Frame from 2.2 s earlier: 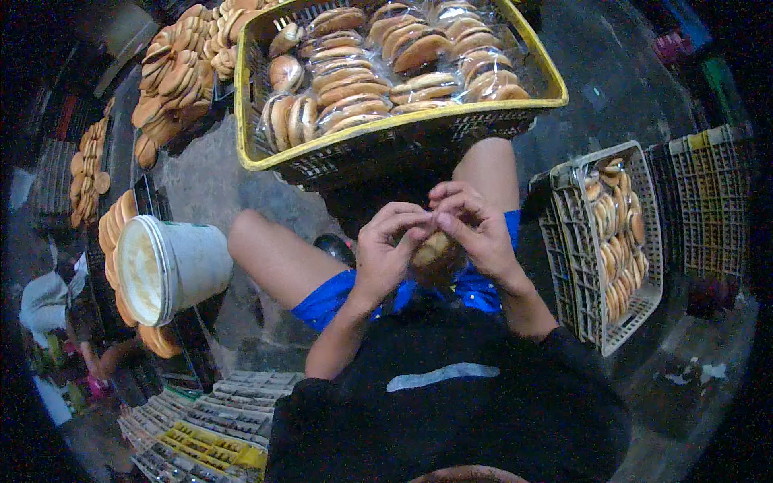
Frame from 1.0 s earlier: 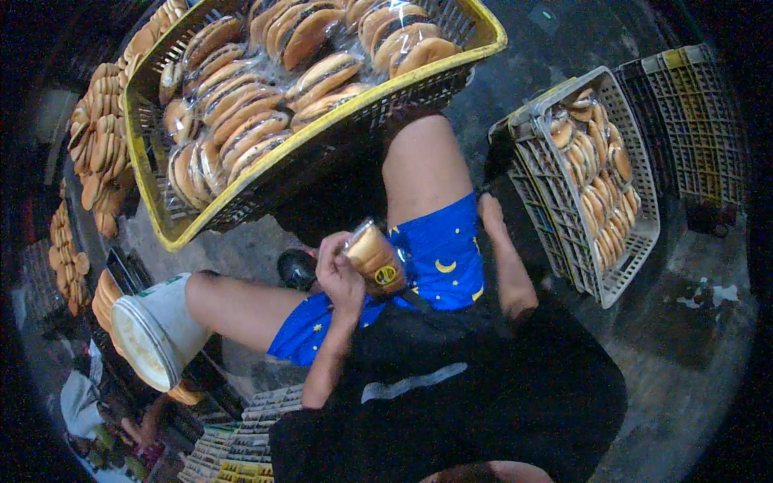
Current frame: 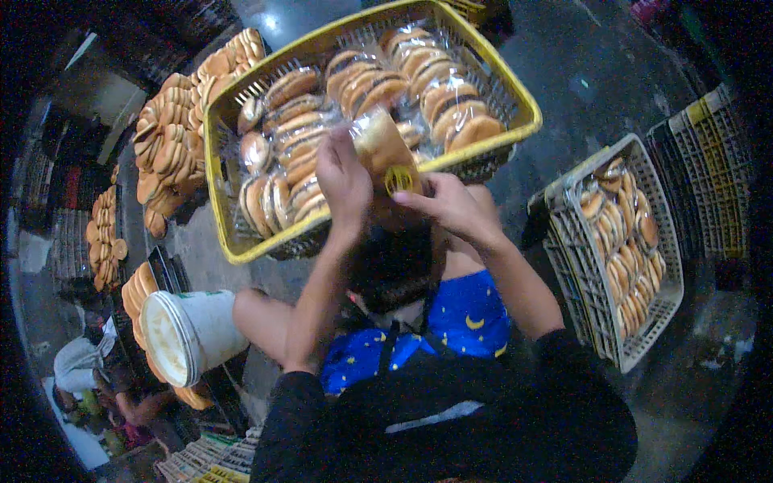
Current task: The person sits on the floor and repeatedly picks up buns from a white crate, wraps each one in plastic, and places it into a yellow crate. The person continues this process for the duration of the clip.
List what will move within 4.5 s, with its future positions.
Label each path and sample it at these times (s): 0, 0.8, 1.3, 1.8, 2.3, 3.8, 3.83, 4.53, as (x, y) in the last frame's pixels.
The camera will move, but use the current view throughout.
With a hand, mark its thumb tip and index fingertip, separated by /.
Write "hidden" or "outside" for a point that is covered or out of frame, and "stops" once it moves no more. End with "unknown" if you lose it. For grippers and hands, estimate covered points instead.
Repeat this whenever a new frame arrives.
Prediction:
bun in clear plastic bag: (385, 155) (366, 128) stops
bun in clear plastic bag: (382, 95) (442, 167) (429, 267) (410, 321) (429, 349) (427, 281) (425, 279) (361, 110)
left hand: (351, 133)/(356, 132) (403, 203)/(399, 168) (390, 308)/(378, 252) (406, 314)/(397, 294) (405, 314)/(395, 295) (427, 291)/(415, 265) (425, 293)/(413, 265) (381, 75)/(373, 65)
right hand: (404, 192)/(401, 182) (479, 196)/(458, 176) (461, 259)/(455, 269) (414, 295)/(410, 286) (408, 299)/(412, 295) (433, 268)/(430, 257) (425, 260)/(424, 248) (470, 201)/(456, 197)

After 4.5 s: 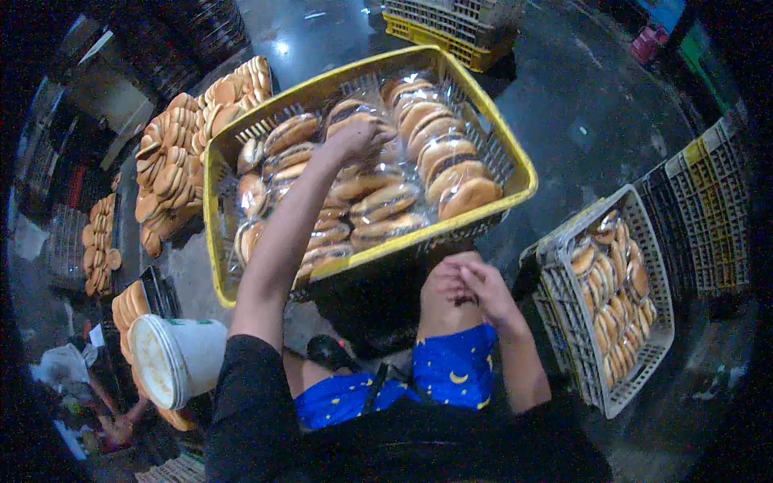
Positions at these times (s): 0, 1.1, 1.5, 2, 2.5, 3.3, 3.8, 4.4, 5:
bun in clear plastic bag: hidden (423, 346) (420, 351) (422, 360) (411, 346) (412, 306) (421, 327) (366, 140) (367, 144)
bun in clear plastic bag: (361, 128) (361, 128) (361, 128) (361, 128) (361, 128) (361, 128) (361, 128) (379, 157) (409, 207)
left hand: (391, 129)/(385, 116) (401, 331)/(410, 293) (402, 322)/(409, 323) (399, 327)/(395, 310) (405, 316)/(412, 309) (376, 285)/(391, 278) (399, 342)/(404, 313) (370, 117)/(372, 105) (391, 200)/(396, 170)
right hand: (466, 268)/(452, 261) (440, 305)/(429, 314) (425, 328)/(418, 312) (411, 323)/(409, 316) (411, 349)/(424, 321) (503, 341)/(511, 341) (409, 296)/(410, 283) (471, 235)/(457, 227) (493, 223)/(452, 218)

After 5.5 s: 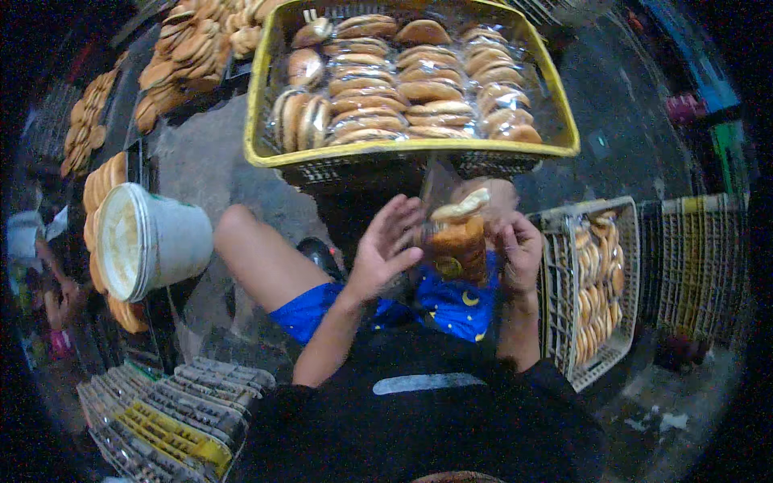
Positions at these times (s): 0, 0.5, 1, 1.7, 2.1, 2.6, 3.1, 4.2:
bun in clear plastic bag: (458, 242) (411, 280) (421, 284) (396, 305) (413, 282) (428, 236) (436, 223) (431, 45)
left hand: (423, 255)/(405, 197) (417, 270)/(412, 232) (416, 256)/(409, 247) (404, 292)/(407, 287) (421, 265)/(411, 260) (430, 229)/(422, 223) (443, 224)/(435, 200) (468, 38)/(466, 29)
right hand: (494, 230)/(487, 237) (439, 232)/(423, 234) (431, 246)/(427, 240) (416, 308)/(423, 288) (481, 261)/(490, 261) (506, 255)/(499, 252) (441, 183)/(433, 170) (556, 207)/(528, 192)

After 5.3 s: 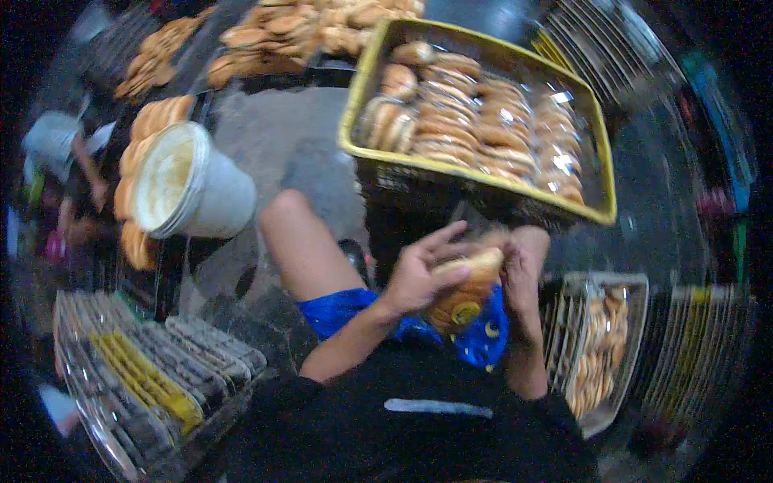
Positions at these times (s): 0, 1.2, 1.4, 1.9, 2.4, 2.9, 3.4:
bun in clear plastic bag: (465, 291) (441, 326) (454, 312) (458, 270) (475, 268) (499, 66) (502, 84)
left hand: (470, 275)/(468, 231) (450, 314)/(453, 306) (464, 297)/(463, 288) (462, 249)/(459, 249) (491, 262)/(486, 247) (525, 33)/(518, 31) (501, 77)/(505, 65)
right hand: (497, 253)/(486, 244) (483, 311)/(490, 305) (511, 294)/(514, 298) (507, 321)/(507, 326) (472, 250)/(473, 243) (531, 182)/(536, 175) (552, 177)/(562, 187)

